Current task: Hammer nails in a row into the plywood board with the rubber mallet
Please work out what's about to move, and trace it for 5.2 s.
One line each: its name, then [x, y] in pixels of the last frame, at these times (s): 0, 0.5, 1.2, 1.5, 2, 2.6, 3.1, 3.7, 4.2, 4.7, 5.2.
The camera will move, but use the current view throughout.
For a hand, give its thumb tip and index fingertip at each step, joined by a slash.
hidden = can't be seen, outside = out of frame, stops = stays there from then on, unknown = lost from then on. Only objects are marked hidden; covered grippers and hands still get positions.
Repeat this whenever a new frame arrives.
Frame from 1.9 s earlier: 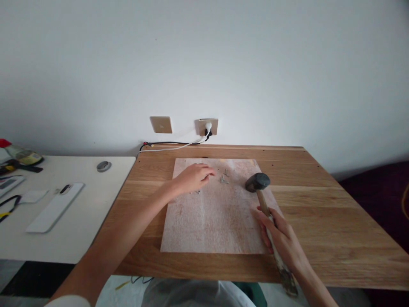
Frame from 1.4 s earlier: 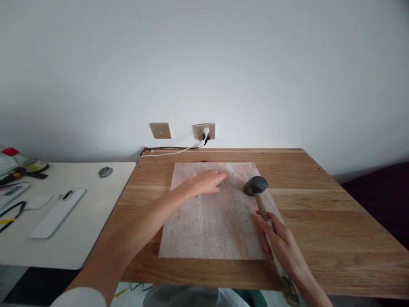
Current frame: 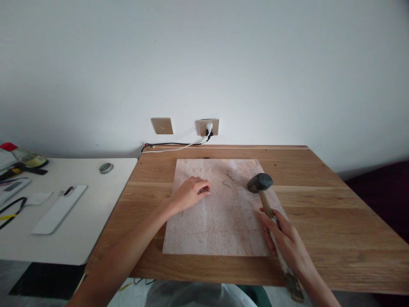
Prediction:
rubber mallet with wooden handle: [268, 211] [268, 211] [268, 211] [268, 211] [268, 211] [268, 211] [268, 211] [258, 212] [232, 213] [230, 213] [235, 213]
left hand: [209, 193]/[209, 192] [209, 193]/[211, 192] [208, 195]/[208, 194] [207, 194]/[208, 194] [208, 194]/[208, 194] [207, 193]/[209, 195] [207, 193]/[211, 191] [206, 194]/[210, 190] [206, 194]/[211, 184] stops
right hand: [262, 212]/[258, 212] [261, 213]/[258, 213] [261, 213]/[258, 212] [261, 213]/[258, 213] [260, 213]/[258, 212] [261, 213]/[257, 212] [261, 212]/[258, 212] [253, 217]/[250, 212] [228, 221]/[226, 216] [226, 222]/[224, 216] [230, 223]/[227, 218]

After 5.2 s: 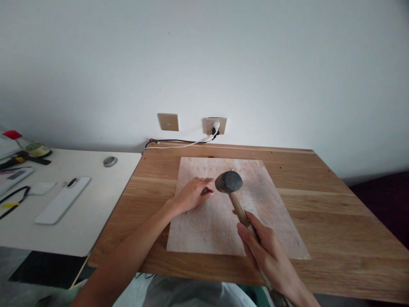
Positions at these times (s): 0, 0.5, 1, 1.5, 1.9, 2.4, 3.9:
rubber mallet with wooden handle: [241, 213] [232, 217] [240, 217] [267, 214] [266, 215] [266, 215] [238, 212]
left hand: [211, 193]/[217, 184] [210, 193]/[219, 184] [210, 193]/[216, 186] [210, 195]/[216, 187] [210, 192]/[215, 185] [212, 192]/[215, 193] [212, 193]/[216, 185]
right hand: [237, 223]/[232, 218] [231, 228]/[227, 221] [237, 226]/[233, 220] [263, 220]/[259, 214] [262, 221]/[257, 212] [262, 220]/[257, 213] [235, 223]/[231, 221]

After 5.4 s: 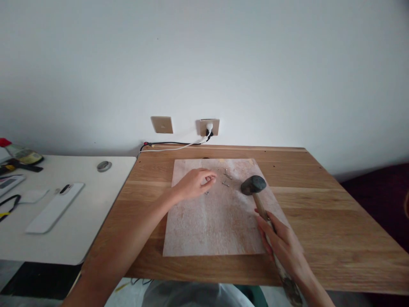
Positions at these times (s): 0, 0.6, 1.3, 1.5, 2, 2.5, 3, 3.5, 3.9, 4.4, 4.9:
rubber mallet with wooden handle: [263, 213] [262, 213] [262, 213] [262, 213] [262, 212] [263, 213] [262, 213] [262, 213] [262, 213] [260, 215] [239, 216]
small metal nail: hidden [230, 180] [210, 184] [214, 187] [216, 189] stops
left hand: [214, 181]/[217, 180] [223, 182]/[223, 188] [210, 188]/[212, 188] [212, 191]/[214, 192] [212, 193]/[214, 195] [214, 192]/[215, 194] [213, 192]/[217, 193] [214, 195]/[216, 195] [212, 194]/[218, 188] [212, 194]/[218, 186] [212, 194]/[217, 183]
right hand: [257, 216]/[253, 213] [257, 218]/[253, 212] [258, 218]/[253, 211] [258, 218]/[252, 211] [257, 218]/[252, 212] [258, 217]/[253, 212] [257, 218]/[253, 212] [258, 218]/[252, 212] [257, 218]/[253, 213] [255, 219]/[251, 212] [237, 224]/[232, 223]

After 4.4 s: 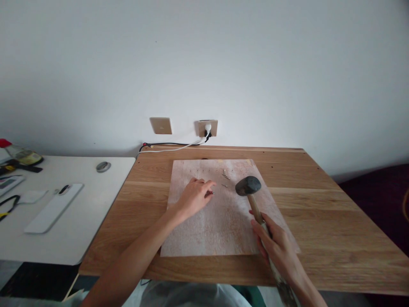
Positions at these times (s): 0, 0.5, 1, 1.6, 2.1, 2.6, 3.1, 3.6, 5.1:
rubber mallet with wooden handle: [258, 215] [237, 216] [236, 216] [237, 216] [237, 216] [236, 217] [264, 214] stops
left hand: [210, 194]/[216, 187] [211, 194]/[215, 183] [210, 194]/[215, 183] [211, 194]/[215, 185] [209, 194]/[215, 184] [210, 194]/[215, 184] [210, 196]/[216, 184] [226, 187]/[227, 186] [220, 193]/[224, 195]
right hand: [252, 219]/[249, 212] [234, 224]/[230, 223] [234, 225]/[230, 223] [235, 227]/[231, 220] [236, 227]/[232, 224] [233, 225]/[231, 228] [261, 219]/[257, 220] [261, 221]/[258, 228] [260, 221]/[260, 233]

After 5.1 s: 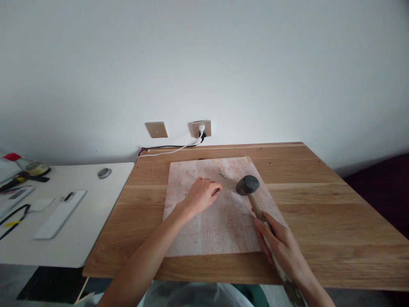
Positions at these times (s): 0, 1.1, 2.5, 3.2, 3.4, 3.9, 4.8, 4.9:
rubber mallet with wooden handle: [259, 213] [258, 213] [243, 213] [239, 215] [250, 214] [261, 214] stops
left hand: [216, 192]/[220, 194] [217, 193]/[219, 194] [215, 193]/[220, 185] [214, 192]/[219, 186] [214, 193]/[220, 185] [216, 182]/[217, 175] [218, 170]/[223, 172] [219, 170]/[224, 172]
right hand: [255, 218]/[256, 230] [254, 218]/[255, 228] [240, 223]/[238, 221] [238, 226]/[236, 225] [246, 221]/[247, 228] [258, 220]/[256, 226] [257, 219]/[259, 231] [258, 220]/[259, 232]

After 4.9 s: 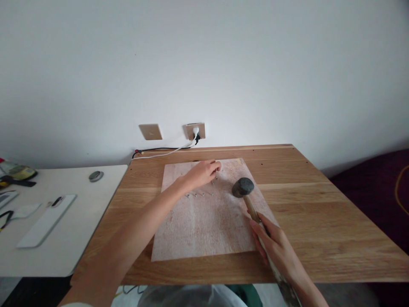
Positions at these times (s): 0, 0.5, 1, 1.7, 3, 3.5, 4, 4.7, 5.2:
rubber mallet with wooden handle: [252, 213] [253, 214] [253, 214] [253, 214] [246, 216] [256, 214] [260, 214] stops
small metal nail: [219, 170] [224, 186] [226, 186] [224, 187] [220, 190] [218, 191] [217, 192] [217, 192] hidden
small metal nail: hidden hidden hidden hidden hidden hidden [218, 178] [216, 172] [233, 188]
left hand: [212, 172]/[218, 173] [218, 189]/[220, 194] [216, 192]/[223, 193] [216, 193]/[223, 193] [216, 193]/[223, 186] [218, 191]/[220, 177] [214, 177]/[214, 182] [214, 175]/[218, 175] [227, 190]/[231, 194]
right hand: [250, 220]/[251, 232] [250, 220]/[250, 230] [250, 220]/[252, 232] [250, 221]/[252, 233] [242, 224]/[243, 230] [254, 220]/[257, 231] [256, 220]/[258, 232] [257, 220]/[259, 233] [257, 219]/[258, 229]

